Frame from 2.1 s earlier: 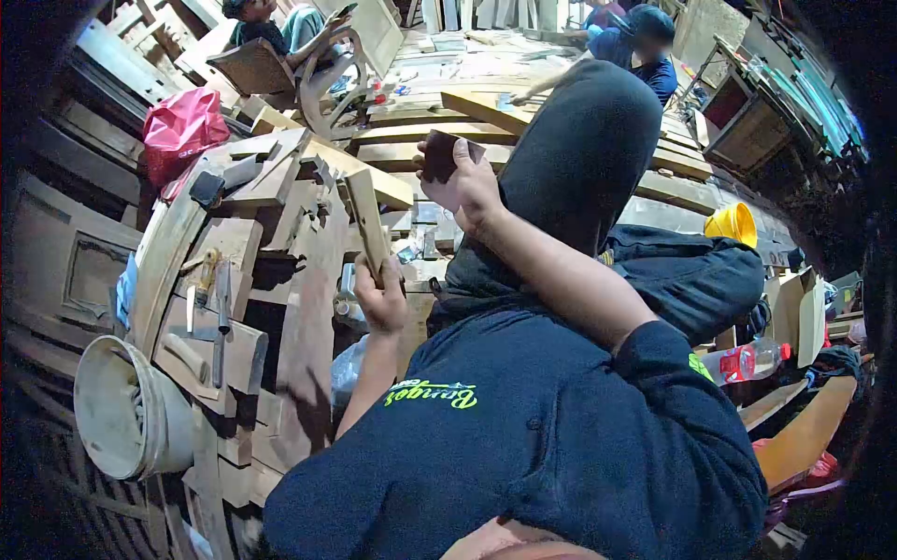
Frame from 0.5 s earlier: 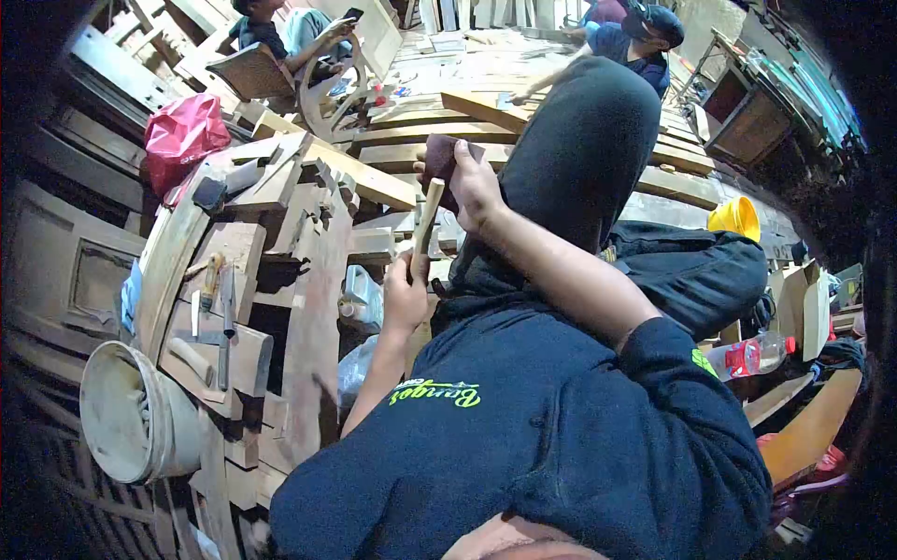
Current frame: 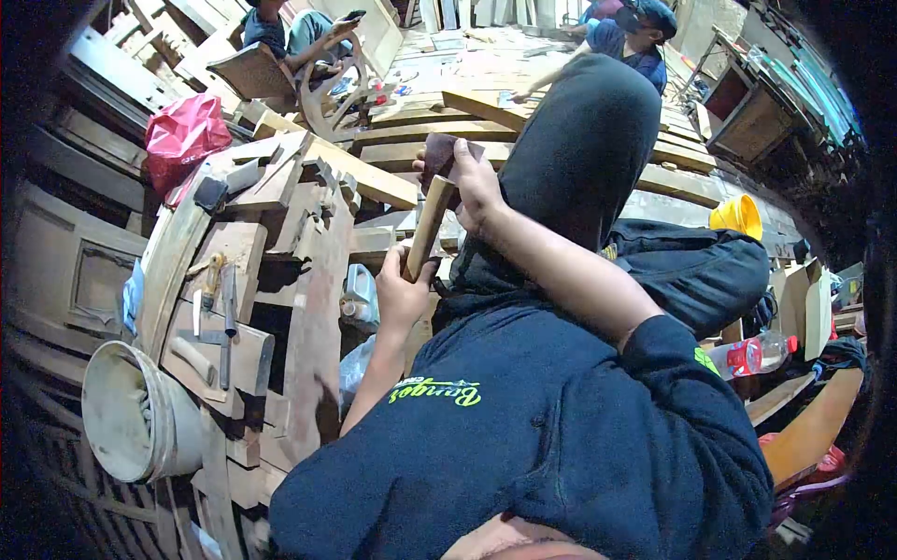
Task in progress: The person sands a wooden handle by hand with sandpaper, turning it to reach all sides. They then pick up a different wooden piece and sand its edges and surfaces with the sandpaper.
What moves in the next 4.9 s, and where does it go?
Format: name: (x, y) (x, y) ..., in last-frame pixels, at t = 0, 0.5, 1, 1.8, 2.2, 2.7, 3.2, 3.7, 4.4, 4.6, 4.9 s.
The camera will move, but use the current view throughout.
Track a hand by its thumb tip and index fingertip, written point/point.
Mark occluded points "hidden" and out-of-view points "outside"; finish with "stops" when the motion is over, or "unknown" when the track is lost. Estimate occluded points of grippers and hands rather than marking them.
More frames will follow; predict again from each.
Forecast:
light wooden handle: (429, 227) (428, 228) (426, 228) (404, 238) (429, 233) (428, 236) (430, 228) (415, 230) (429, 213) (413, 205) (424, 202)
left hand: (432, 261)/(416, 256) (431, 260)/(415, 250) (431, 262)/(415, 250) (414, 265)/(402, 252) (429, 250)/(430, 256) (430, 254)/(430, 261) (430, 247)/(433, 255) (421, 262)/(411, 256) (419, 238)/(419, 258) (404, 230)/(406, 249) (418, 228)/(416, 251)

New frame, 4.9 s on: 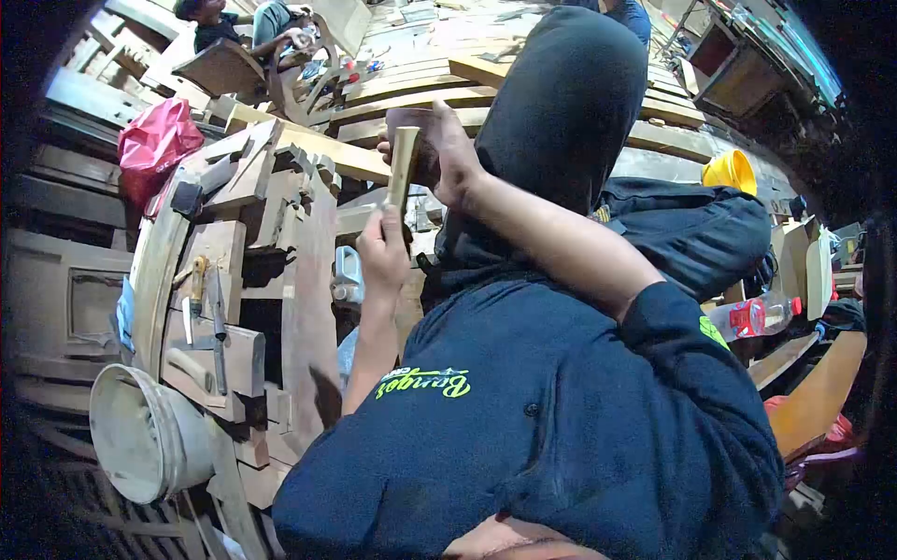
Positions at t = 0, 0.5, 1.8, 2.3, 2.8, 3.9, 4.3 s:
light wooden handle: (398, 178) (412, 181) (396, 171) (412, 170) (416, 168) (404, 161) (410, 162)
left hand: (394, 206)/(395, 230) (402, 207)/(405, 225) (394, 200)/(394, 216) (402, 197)/(403, 213) (409, 195)/(406, 210) (397, 189)/(400, 199) (406, 191)/(405, 197)

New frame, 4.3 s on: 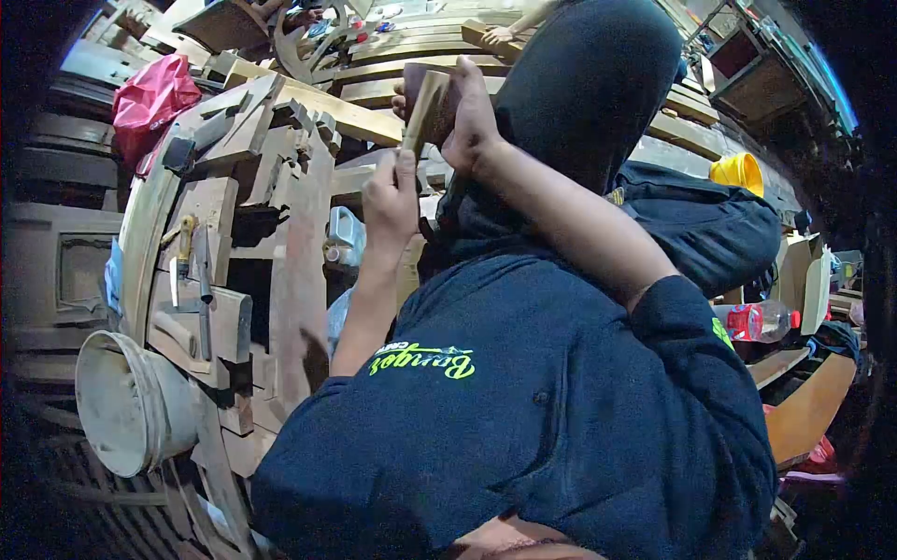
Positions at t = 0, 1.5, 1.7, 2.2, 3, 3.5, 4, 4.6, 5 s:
light wooden handle: (419, 120) (419, 124) (428, 119) (430, 119) (419, 115) (402, 115) (397, 112) (353, 128) (419, 136)
left hand: (412, 150)/(411, 157) (404, 153)/(402, 170) (415, 149)/(412, 165) (414, 150)/(414, 167) (407, 145)/(411, 160) (395, 145)/(398, 162) (390, 142)/(398, 159) (351, 160)/(373, 180) (406, 172)/(404, 188)

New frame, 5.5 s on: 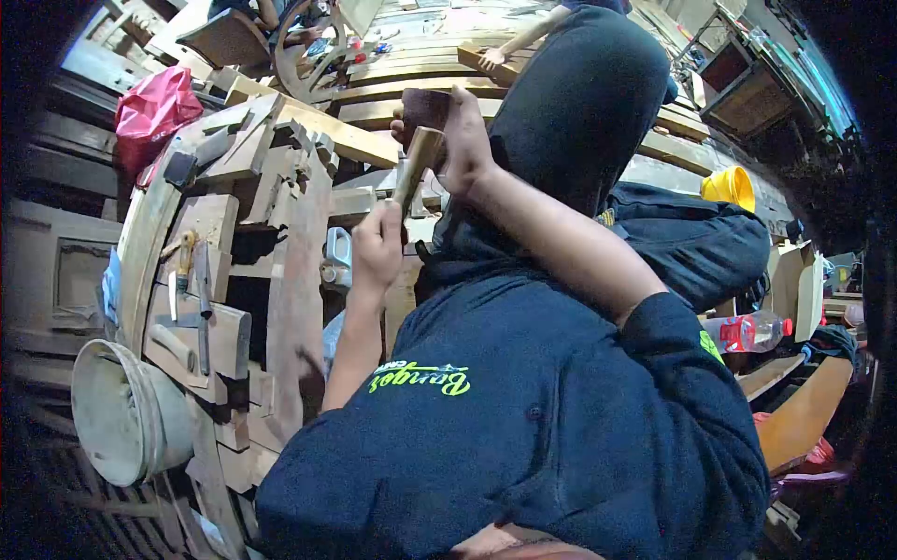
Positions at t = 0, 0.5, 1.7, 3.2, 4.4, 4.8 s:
light wooden handle: (412, 172) (402, 176) (400, 187) (406, 196) (313, 183) (362, 191)
left hand: (395, 202)/(395, 221) (387, 205)/(388, 220) (378, 217)/(384, 224) (377, 217)/(384, 239) (311, 208)/(338, 215) (369, 213)/(374, 219)

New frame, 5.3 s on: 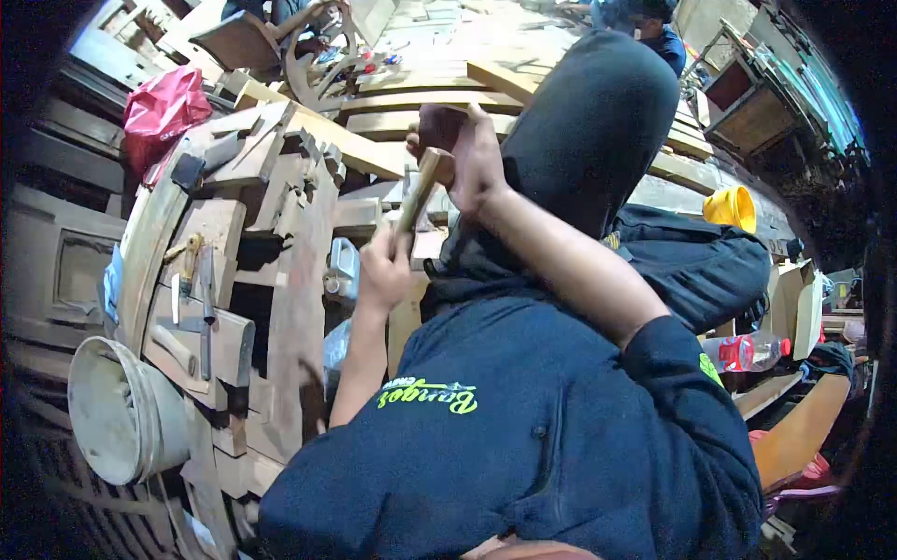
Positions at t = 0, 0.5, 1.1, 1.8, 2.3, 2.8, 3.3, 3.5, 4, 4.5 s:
light wooden handle: (419, 193) (410, 194) (407, 204) (407, 211) (425, 219) (422, 202) (414, 179) (417, 172) (437, 169) (399, 186)
left hand: (403, 237)/(400, 233) (405, 234)/(400, 236) (402, 241)/(401, 238) (398, 245)/(394, 233) (404, 252)/(400, 246) (413, 239)/(409, 232) (408, 214)/(401, 218) (415, 212)/(409, 212) (428, 205)/(422, 210) (407, 226)/(404, 219)

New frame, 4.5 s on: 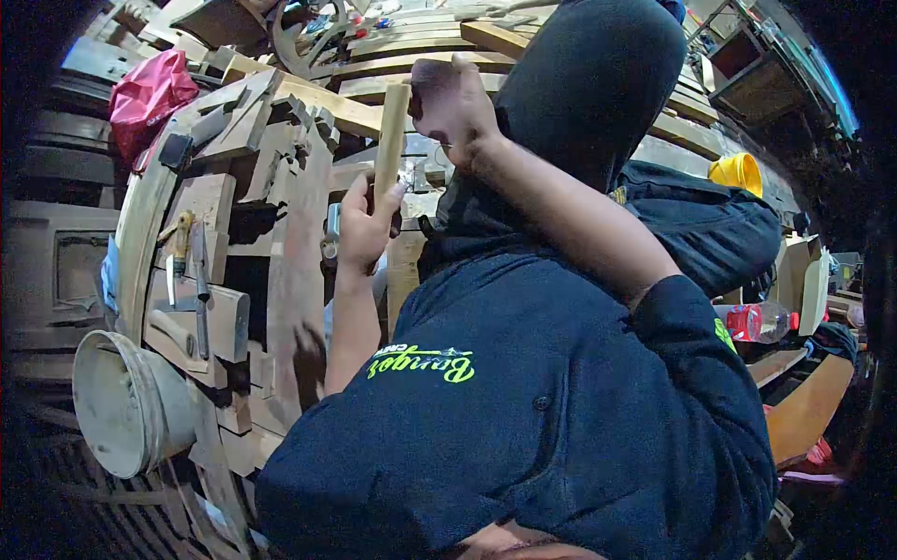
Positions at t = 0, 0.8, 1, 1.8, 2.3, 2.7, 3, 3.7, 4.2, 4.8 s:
light wooden handle: (390, 143) (407, 143) (407, 143) (402, 148) (404, 146) (406, 142) (411, 152) (408, 146) (419, 130) (423, 120)
dark maroon sandpaper piece: (436, 94) (436, 90) (436, 90) (434, 82) (435, 85) (436, 86) (428, 88) (431, 86) (428, 84) (420, 83)
left hand: (400, 184)/(396, 177) (394, 174)/(406, 198) (391, 174)/(405, 198) (384, 177)/(403, 180) (389, 173)/(406, 186) (393, 176)/(403, 194) (412, 194)/(396, 182) (404, 189)/(392, 142) (406, 178)/(402, 128) (409, 176)/(406, 120)
right hand: (461, 55)/(414, 69) (462, 54)/(408, 70) (463, 54)/(410, 70) (402, 91)/(407, 80) (405, 92)/(416, 85) (435, 63)/(416, 74) (452, 63)/(407, 80) (456, 59)/(407, 74) stops

